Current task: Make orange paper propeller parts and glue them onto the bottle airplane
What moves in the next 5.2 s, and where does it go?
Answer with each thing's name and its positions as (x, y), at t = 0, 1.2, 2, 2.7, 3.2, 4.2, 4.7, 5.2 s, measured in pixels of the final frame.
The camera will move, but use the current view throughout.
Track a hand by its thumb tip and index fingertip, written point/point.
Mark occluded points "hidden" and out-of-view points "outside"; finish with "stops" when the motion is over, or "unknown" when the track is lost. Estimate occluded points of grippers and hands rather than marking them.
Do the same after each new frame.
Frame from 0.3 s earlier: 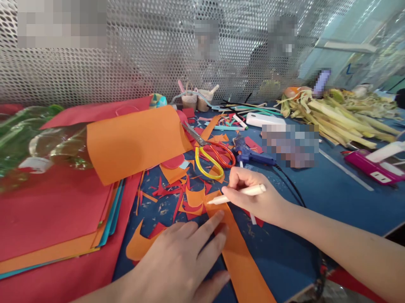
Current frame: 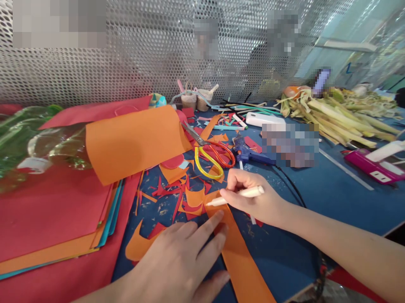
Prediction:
white marker pen: (235, 196) (250, 187) (257, 181) (231, 206) (219, 212) (250, 154) (273, 188) hidden
long orange paper strip: (240, 253) (240, 253) (240, 253) (240, 253) (240, 253) (240, 253) (240, 253) (222, 276)
left hand: (227, 263)/(227, 235) (226, 265)/(228, 235) (225, 268)/(223, 233) (175, 218)/(194, 204) (180, 222)/(199, 210) (207, 238)/(221, 219) (211, 247)/(218, 221) (208, 245)/(220, 227)
right hand: (220, 194)/(236, 198) (237, 181)/(254, 188) (241, 170)/(256, 182) (232, 204)/(241, 201) (219, 215)/(227, 211) (250, 164)/(243, 161) (269, 193)/(271, 198) (222, 202)/(219, 200)

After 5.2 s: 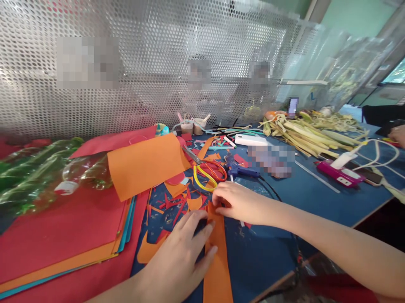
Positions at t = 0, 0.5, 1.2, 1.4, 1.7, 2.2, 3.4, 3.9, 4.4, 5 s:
long orange paper strip: (218, 257) (194, 239) (158, 237) (155, 240) (157, 242) (148, 244) (166, 244) (169, 243) (169, 243) (156, 240)
scissors with yellow and red handles: (204, 168) (204, 168) (212, 161) (209, 179) (203, 210) (203, 211) (206, 210) (205, 211) (206, 212) (207, 208)
left hand: (209, 242)/(217, 228) (205, 212)/(202, 202) (180, 182)/(178, 189) (172, 180)/(169, 181) (166, 180)/(166, 179) (178, 186)/(176, 183) (183, 186)/(183, 185) (182, 185)/(184, 185) (183, 185)/(185, 183) (178, 182)/(179, 185)
right hand: (218, 210)/(216, 208) (201, 187)/(199, 187) (195, 169)/(206, 176) unknown

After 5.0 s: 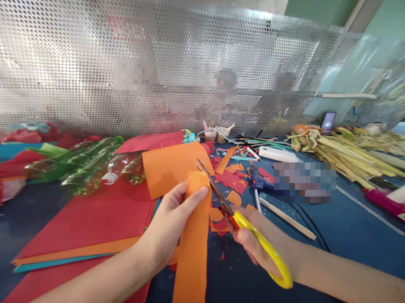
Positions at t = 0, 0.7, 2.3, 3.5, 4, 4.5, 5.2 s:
long orange paper strip: (193, 241) (182, 238) (176, 208) (131, 210) (118, 223) (124, 227) (136, 226)
scissors with yellow and red handles: (239, 219) (242, 214) (244, 204) hidden (240, 236) (240, 234) (241, 230)
left hand: (211, 187)/(210, 190) (212, 184)/(210, 188) (196, 175)/(188, 174) (198, 188)/(200, 210) (197, 189)/(200, 215) (202, 195)/(203, 229) (206, 200)/(207, 232)
right hand: (233, 232)/(239, 239) (234, 223)/(242, 230) (234, 209)/(244, 219) unknown

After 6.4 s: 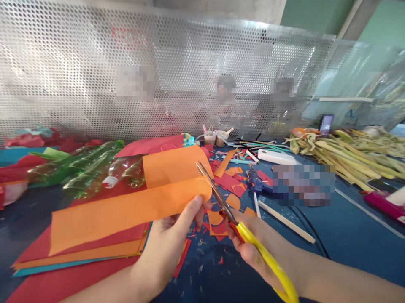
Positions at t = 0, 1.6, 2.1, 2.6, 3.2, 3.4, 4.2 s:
long orange paper strip: (132, 210) (144, 176) (141, 178) (146, 181) (147, 176) (149, 171) (157, 157)
left hand: (198, 196)/(195, 218) (196, 188)/(198, 201) (199, 191)/(203, 210) (202, 192)/(205, 212) (200, 192)/(202, 206) (197, 191)/(198, 204) (191, 186)/(196, 194)
right hand: (236, 254)/(224, 241) (238, 246)/(231, 243) (246, 267)/(215, 228) unknown

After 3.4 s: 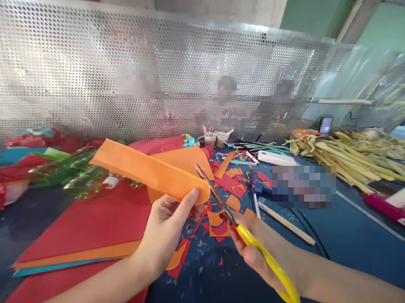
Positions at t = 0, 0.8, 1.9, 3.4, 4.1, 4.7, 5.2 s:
long orange paper strip: (151, 172) (158, 158) (160, 155) (173, 190) (197, 180) (198, 176) (190, 229)
scissors with yellow and red handles: (241, 230) (240, 230) (238, 230) (254, 201) (273, 178) (266, 176) (260, 183)
left hand: (197, 191)/(198, 205) (192, 186)/(196, 194) (189, 185)/(194, 195) (220, 207)/(222, 212) (200, 184)/(194, 182) (152, 151)/(187, 162) (210, 219)/(213, 226)
right hand: (242, 254)/(228, 243) (243, 247)/(228, 239) (231, 250)/(243, 245) (225, 216)/(240, 207) (243, 181)/(254, 184) (241, 182)/(253, 182) (237, 191)/(245, 190)

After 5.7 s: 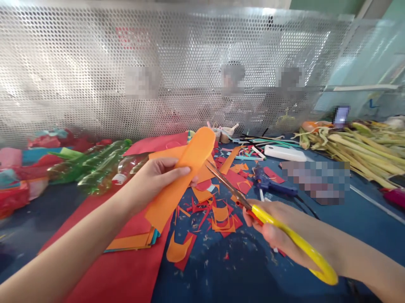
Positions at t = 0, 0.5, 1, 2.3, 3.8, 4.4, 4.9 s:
long orange paper strip: (180, 180) (187, 205) (189, 207) (173, 212) (152, 205) stops
scissors with yellow and red handles: (258, 212) (249, 222) (248, 222) (242, 219) stops
small rounded orange paper blade: hidden hidden hidden (220, 192) (204, 187) (207, 191) (203, 181)
small rounded orange paper blade: hidden hidden hidden hidden (215, 195) (221, 211) (236, 178)
left hand: (193, 171)/(194, 174) (209, 192)/(206, 194) (211, 193)/(211, 203) (204, 190)/(201, 200) (208, 195)/(210, 192) (211, 203)/(212, 194) (204, 188)/(203, 189)
right hand: (258, 234)/(255, 236) (243, 251)/(244, 236) (247, 251)/(240, 233) (231, 232)/(247, 230) (223, 192)/(224, 190) (224, 207)/(218, 208) (239, 175)/(235, 177)

